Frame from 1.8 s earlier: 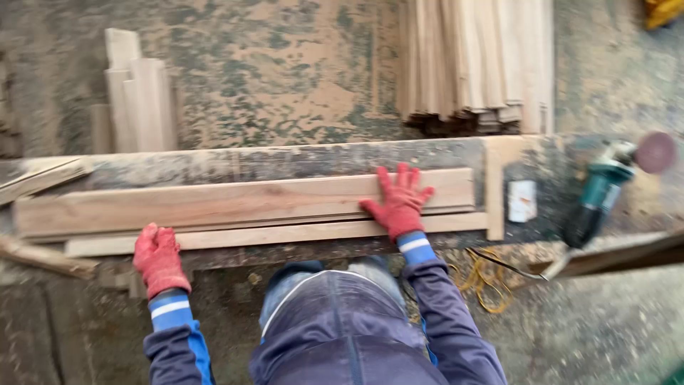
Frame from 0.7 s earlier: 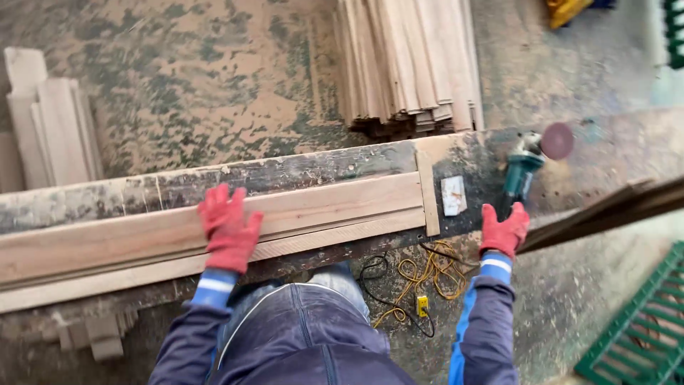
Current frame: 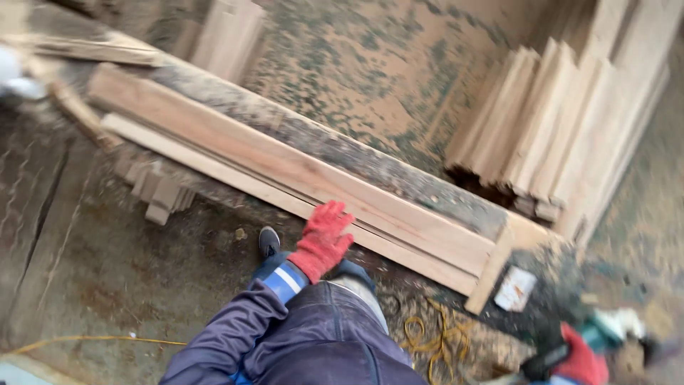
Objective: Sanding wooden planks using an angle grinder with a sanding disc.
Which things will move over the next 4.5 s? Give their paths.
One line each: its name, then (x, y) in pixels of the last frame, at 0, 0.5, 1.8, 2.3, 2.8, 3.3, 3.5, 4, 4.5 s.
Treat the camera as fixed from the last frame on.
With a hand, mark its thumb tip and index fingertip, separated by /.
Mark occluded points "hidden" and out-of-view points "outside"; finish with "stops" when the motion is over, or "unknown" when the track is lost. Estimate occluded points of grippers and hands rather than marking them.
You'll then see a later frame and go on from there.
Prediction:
teal angle grinder with sanding disc: (591, 340) hidden outside outside outside outside outside outside outside
left hand: (351, 238)/(351, 217) (316, 346)/(366, 288) (194, 160)/(206, 158) (135, 162)/(171, 153) (159, 158)/(180, 151) (177, 167)/(201, 159) (180, 165)/(204, 157) (147, 132)/(166, 128) (154, 130)/(169, 129)

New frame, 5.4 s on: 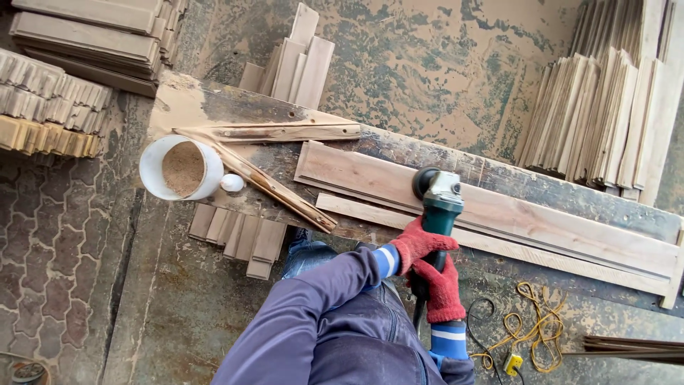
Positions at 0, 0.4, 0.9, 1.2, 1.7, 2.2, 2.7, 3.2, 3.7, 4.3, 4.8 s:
teal angle grinder with sanding disc: (437, 222) (419, 219) (426, 237) (420, 232) (394, 212) (382, 204) (379, 210) (314, 200) (358, 200) (347, 205) (321, 197)
left hand: (452, 246)/(443, 230) (434, 241)/(424, 227) (440, 259)/(431, 246) (436, 253)/(429, 241) (411, 230)/(400, 218) (399, 222)/(388, 209) (281, 182)/(270, 171) (283, 173)/(274, 179) (280, 177)/(271, 181) stops
right hand: (419, 267)/(425, 255) (404, 265)/(409, 254) (409, 284)/(416, 271) (405, 279)/(411, 267) (382, 260)/(391, 250) (363, 247)/(376, 242) (363, 237)/(374, 226) (301, 231)/(317, 214) (340, 222)/(353, 213) (327, 229)/(343, 218) (304, 224)/(321, 211)

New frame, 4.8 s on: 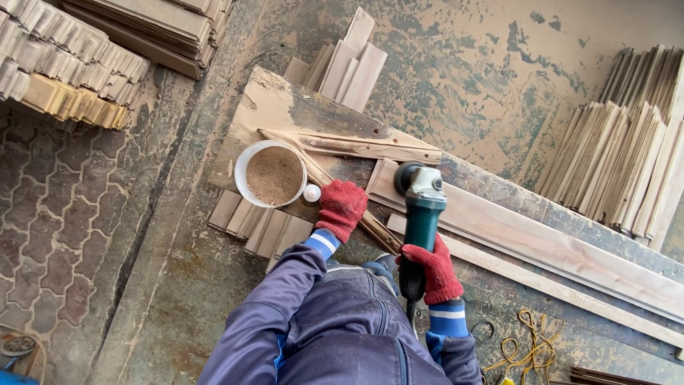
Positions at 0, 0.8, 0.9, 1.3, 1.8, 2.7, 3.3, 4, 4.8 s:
teal angle grinder with sanding disc: (421, 225) (402, 213) (414, 211) (409, 225) (408, 235) (400, 227) (478, 243) (432, 234) (472, 253)
right hand: (403, 249)/(415, 237) (383, 240)/(397, 227) (392, 236)/(406, 226) (386, 258)/(402, 244) (381, 268)/(398, 255) (378, 259)/(396, 247) (458, 259)/(465, 252) (414, 259)/(425, 246) (458, 275)/(460, 260)

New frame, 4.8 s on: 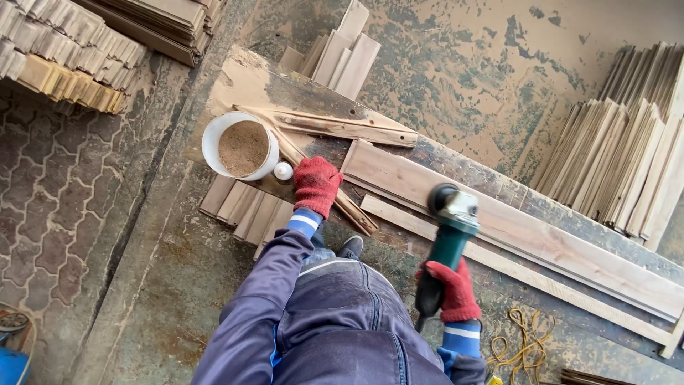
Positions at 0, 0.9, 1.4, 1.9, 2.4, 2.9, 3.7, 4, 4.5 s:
teal angle grinder with sanding disc: (449, 246) (470, 253) (423, 213) (398, 205) (500, 250) (471, 251) outside (520, 379) outside
wide grooved wooden plank: (511, 231) (511, 231) (511, 231) (511, 231) (511, 231) (515, 212) (526, 207) (521, 201) (512, 218)
left hand: (339, 175)/(331, 178) (340, 174)/(333, 179) (339, 172)/(330, 178) (339, 174)/(331, 178) (336, 174)/(328, 181) (388, 171)/(387, 158) (447, 213)/(470, 175) (443, 212)/(468, 167) (532, 237)/(537, 198)
right hand: (432, 268)/(437, 253) (448, 270)/(459, 264) (404, 238)/(416, 224) (378, 235)/(393, 218) (479, 264)/(485, 257) (455, 273)/(452, 257) outside/(489, 379) outside/(496, 368) outside

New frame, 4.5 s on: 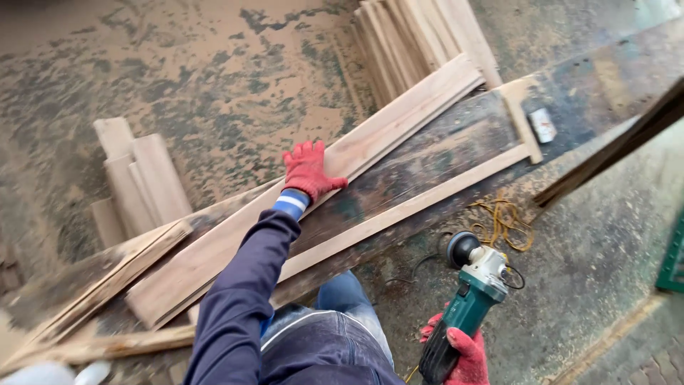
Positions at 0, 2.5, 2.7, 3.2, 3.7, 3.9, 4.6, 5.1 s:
teal angle grinder with sanding disc: (468, 305) (382, 296) (322, 313) (278, 322) (312, 285) (309, 284) (252, 326) (196, 356)
wide grooved wooden plank: (316, 184) (342, 201) (354, 206) stops
left hand: (343, 182)/(318, 147) (151, 329)/(134, 329) (150, 348)/(111, 344) (281, 345)/(289, 317) (321, 298)/(326, 282) (317, 299)/(323, 282) (257, 338)/(265, 320) (202, 362)/(209, 337)
right hand: (454, 337)/(450, 308) (368, 345)/(363, 291) (323, 360)/(314, 314) (298, 371)/(297, 341) (321, 338)/(325, 311) (320, 338)/(324, 311) (271, 380)/(277, 347) outside/(234, 367)

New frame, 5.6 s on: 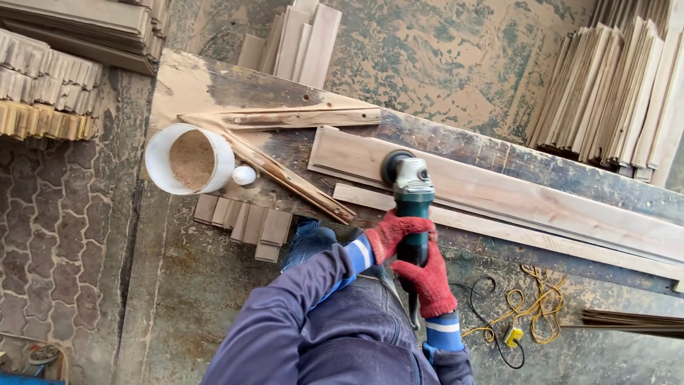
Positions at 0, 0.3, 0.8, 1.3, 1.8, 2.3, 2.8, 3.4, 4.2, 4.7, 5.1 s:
teal angle grinder with sanding disc: (411, 215) (456, 233) (419, 227) (349, 204) (350, 210) (379, 213) (409, 208) (450, 218) (421, 224) (357, 207) (332, 202)
left hand: (435, 225)/(431, 212) (472, 248)/(473, 240) (432, 241)/(434, 235) (361, 216)/(368, 201) (358, 221)/(366, 207) (390, 226)/(395, 215) (421, 220)/(424, 216) (464, 230)/(466, 225) (432, 237)/(436, 229) (367, 218)/(376, 202) (352, 204)/(353, 194)
right hand: (387, 265)/(409, 250) (432, 281)/(443, 264) (401, 277)/(412, 260) (344, 259)/(359, 233) (345, 264)/(359, 239) (366, 265)/(380, 245) (391, 257)/(403, 240) (428, 264)/(438, 250) (397, 270)/(408, 255) (348, 259)/(364, 234) (320, 258)/(347, 227)

